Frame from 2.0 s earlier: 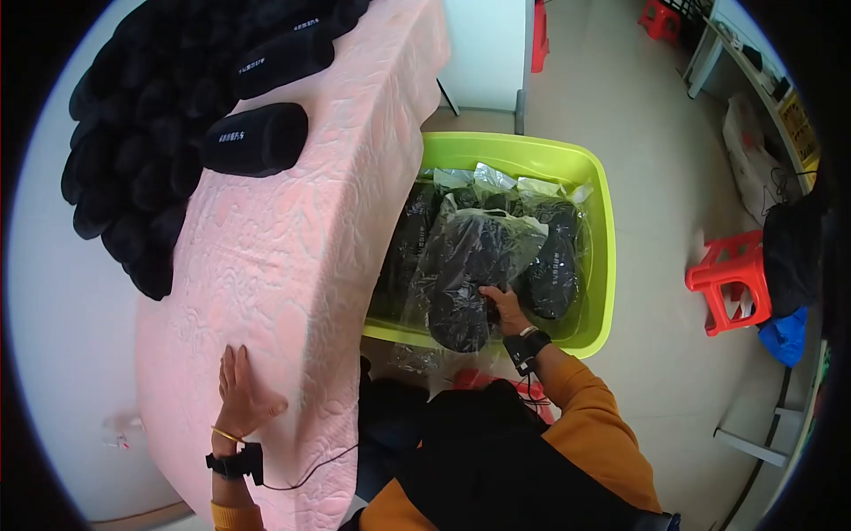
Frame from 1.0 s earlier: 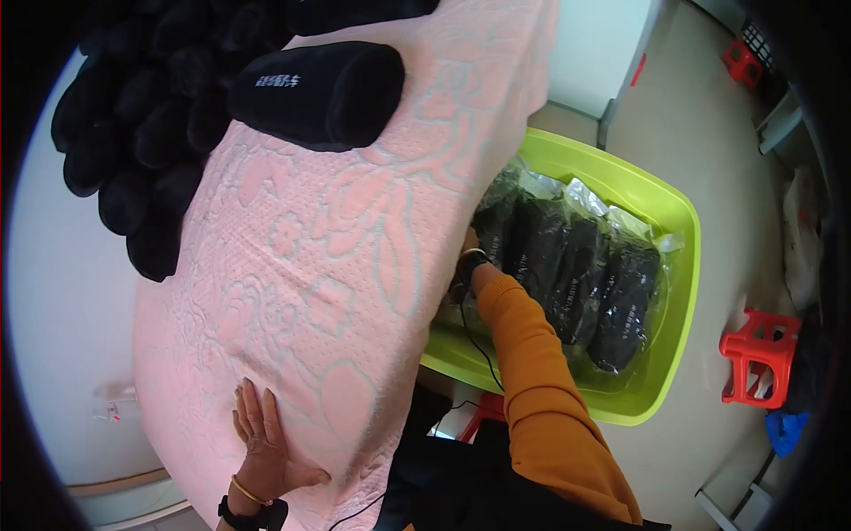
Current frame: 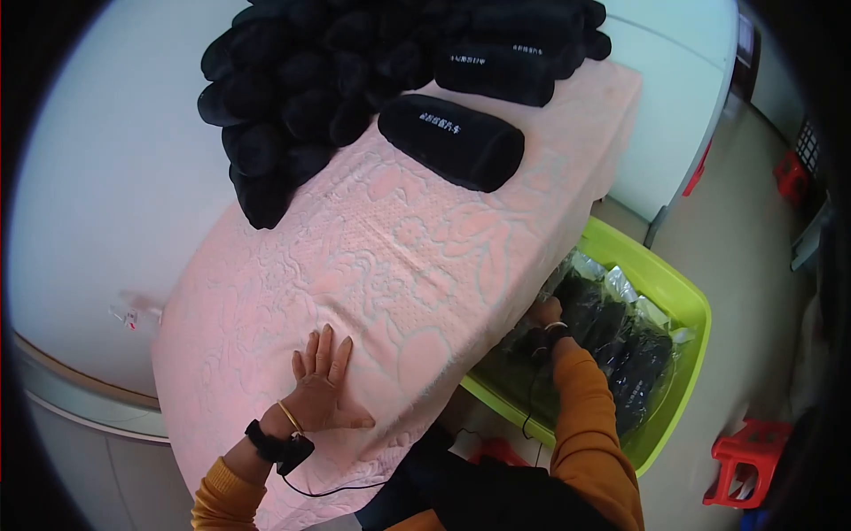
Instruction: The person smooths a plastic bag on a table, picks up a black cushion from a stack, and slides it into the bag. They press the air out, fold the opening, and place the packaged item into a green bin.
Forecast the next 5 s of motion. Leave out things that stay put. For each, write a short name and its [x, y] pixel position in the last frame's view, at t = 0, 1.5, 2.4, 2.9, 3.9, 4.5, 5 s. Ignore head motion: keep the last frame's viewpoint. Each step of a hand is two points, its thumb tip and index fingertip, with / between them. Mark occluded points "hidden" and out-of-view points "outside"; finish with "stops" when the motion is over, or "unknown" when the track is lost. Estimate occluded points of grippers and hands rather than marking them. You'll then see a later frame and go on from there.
clear plastic bag with white handle strip: hidden hidden hidden hidden hidden [344, 504] [283, 521]
left hand: [370, 429]/[343, 341] [293, 516]/[258, 478] [325, 439]/[302, 430] [378, 489]/[391, 495] [370, 513]/outside [372, 505]/[378, 510] [249, 519]/[255, 521]
right hand: [534, 297]/[542, 306] [380, 331]/[373, 309] [415, 225]/[410, 214] [286, 413]/[253, 407] [279, 439]/[245, 446] [279, 441]/[244, 446] [284, 446]/[247, 442]

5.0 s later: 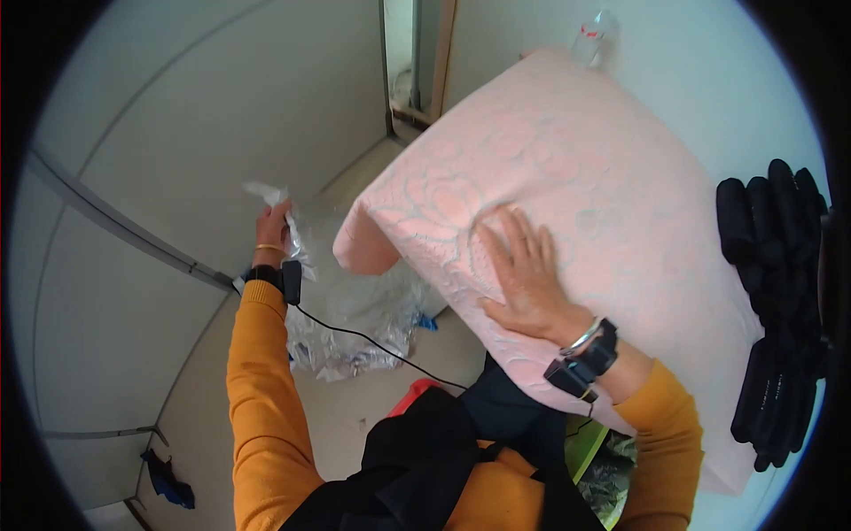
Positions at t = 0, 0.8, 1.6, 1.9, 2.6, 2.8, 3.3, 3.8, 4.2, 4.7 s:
clear plastic bag with white handle strip: [303, 252] [427, 117] [504, 196] [528, 205] [514, 349] [522, 339] [537, 370] [609, 361] [586, 362] [561, 362]
left hand: [287, 197]/[287, 207] [542, 186]/[532, 167] [733, 347]/[709, 302] [473, 351]/[520, 311] [416, 493]/[460, 500] [406, 490]/[449, 500] [396, 485]/[435, 496] [457, 469]/[518, 448] [440, 399]/[473, 364] [525, 523]/[555, 502]
right hand: [491, 298]/[487, 231] [236, 488]/[227, 491] outside [601, 508]/[620, 496] [685, 462]/[675, 457] [670, 467]/[648, 469] [693, 438]/[683, 434] [755, 393]/[752, 384] [741, 408]/[756, 394] [598, 502]/[646, 464]

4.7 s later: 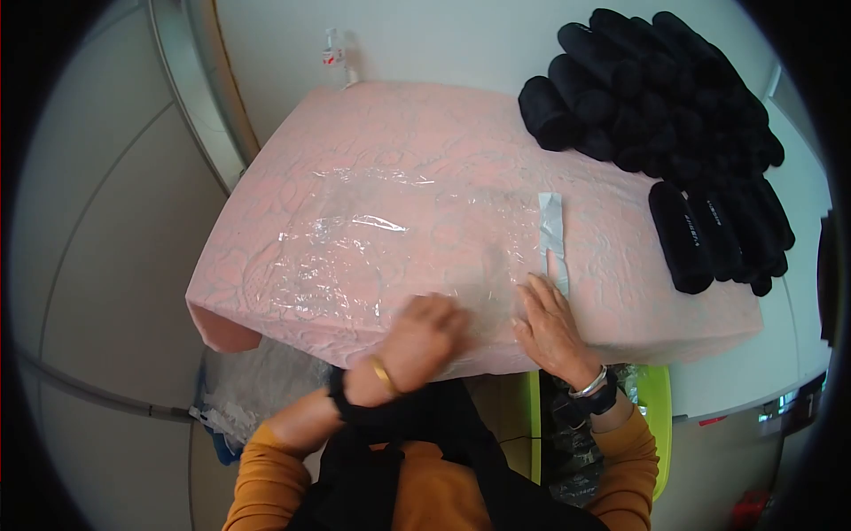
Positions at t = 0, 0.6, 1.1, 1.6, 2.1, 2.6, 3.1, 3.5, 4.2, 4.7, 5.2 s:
clear plastic bag with white handle strip: [419, 255] [417, 256] [416, 266] [432, 262] [448, 260] [451, 257] [452, 258] [451, 254] [452, 253] [449, 246] [431, 261]
left hand: [469, 345]/[467, 317] [333, 301]/[314, 249] [413, 293]/[408, 218] [392, 260]/[380, 215] [347, 243]/[331, 204] [352, 247]/[338, 209] [352, 242]/[333, 203] [487, 224]/[480, 178] unknown
right hand: [518, 324]/[526, 285] [505, 343]/[529, 283] [532, 310]/[546, 251] [508, 331]/[529, 267] [558, 227]/[564, 200] [555, 205]/[559, 207] [528, 264]/[539, 224] [526, 225]/[544, 185] [517, 243]/[533, 200] [545, 296]/[563, 244] [527, 356]/[541, 294]

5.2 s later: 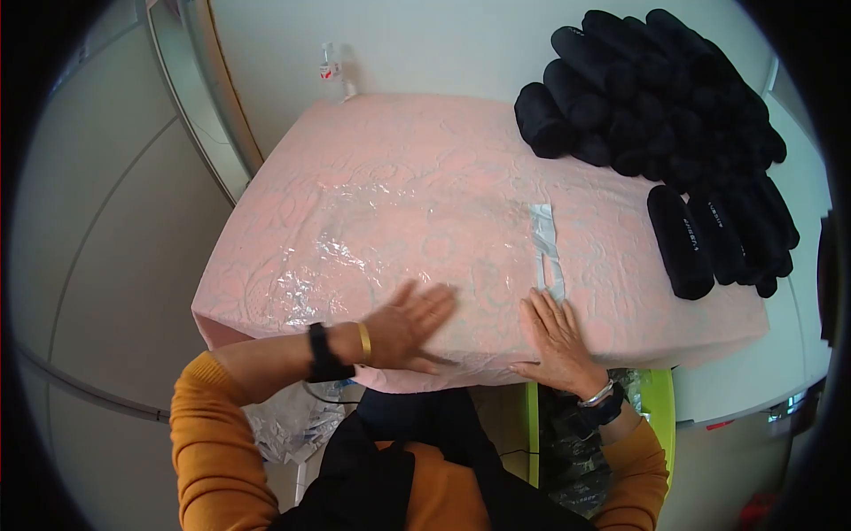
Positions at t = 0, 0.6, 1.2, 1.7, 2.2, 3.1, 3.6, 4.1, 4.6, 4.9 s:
clear plastic bag with white handle strip: [419, 272] [434, 274] [492, 265] [446, 257] [450, 260] [451, 257] [441, 266] [448, 256] [447, 276] [435, 289]
left hand: [433, 373]/[453, 301] [360, 352]/[357, 277] [366, 290]/[374, 281] [450, 380]/[449, 311] [373, 373]/[382, 301] [347, 329]/[361, 312] [425, 354]/[412, 294] [405, 328]/[393, 273] [376, 369]/[353, 310] [434, 379]/[421, 309]
right hand: [516, 365]/[530, 303] [518, 352]/[534, 305] [493, 364]/[503, 316] [487, 359]/[502, 306] [523, 377]/[544, 317] [522, 354]/[521, 326] [519, 340]/[513, 292] [483, 340]/[503, 287] [499, 379]/[520, 326] [477, 355]/[494, 302]

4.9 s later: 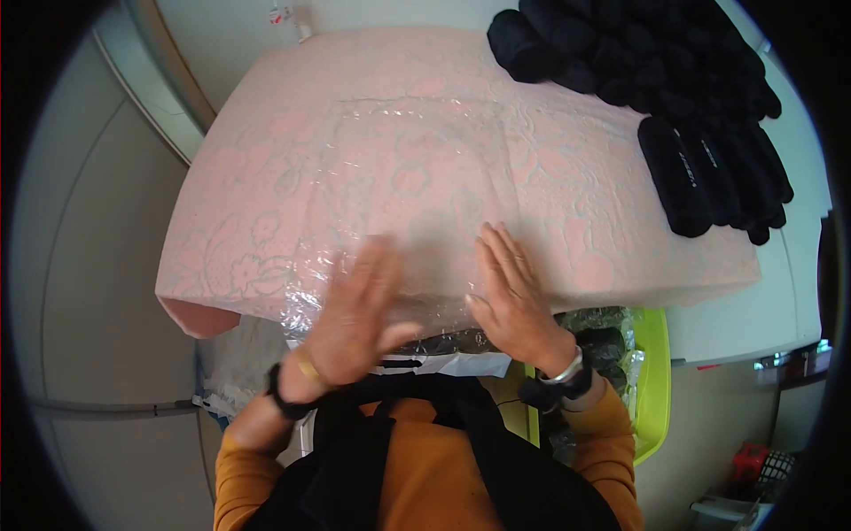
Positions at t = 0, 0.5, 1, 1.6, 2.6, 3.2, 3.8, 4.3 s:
clear plastic bag with white handle strip: [410, 228] [422, 219] [406, 240] [408, 243] [396, 250] [405, 254] [398, 248] [396, 252]
left hand: [418, 337]/[395, 255] [356, 267]/[330, 213] [348, 334]/[306, 272] [363, 268]/[334, 212] [407, 292]/[390, 225] unknown
right hand: [465, 302]/[481, 239] [485, 283]/[515, 220] [486, 342]/[509, 274] [476, 289]/[500, 225] [454, 278]/[470, 216] [503, 273]/[531, 214] [455, 210]/[467, 162] [487, 202]/[508, 166]

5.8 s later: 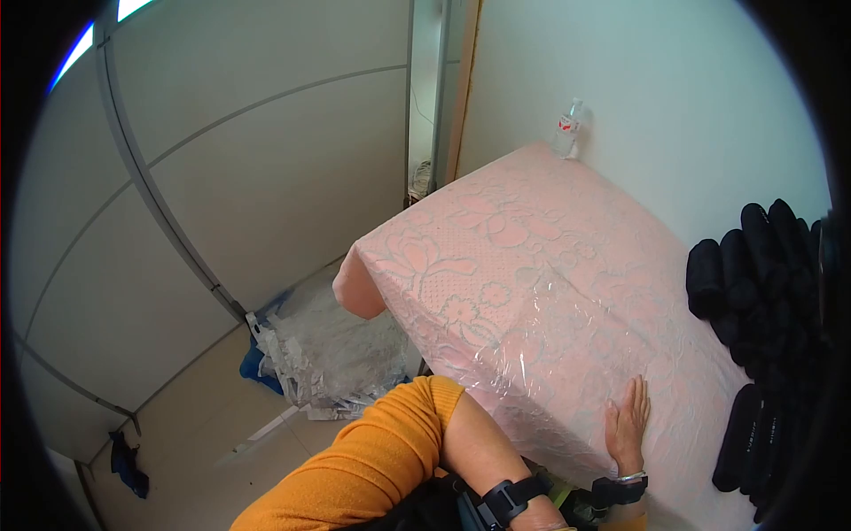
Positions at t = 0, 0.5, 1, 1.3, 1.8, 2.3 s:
left hand: outside outside outside [628, 433]/[651, 403] [572, 344]/[585, 307] [545, 291]/[548, 254]

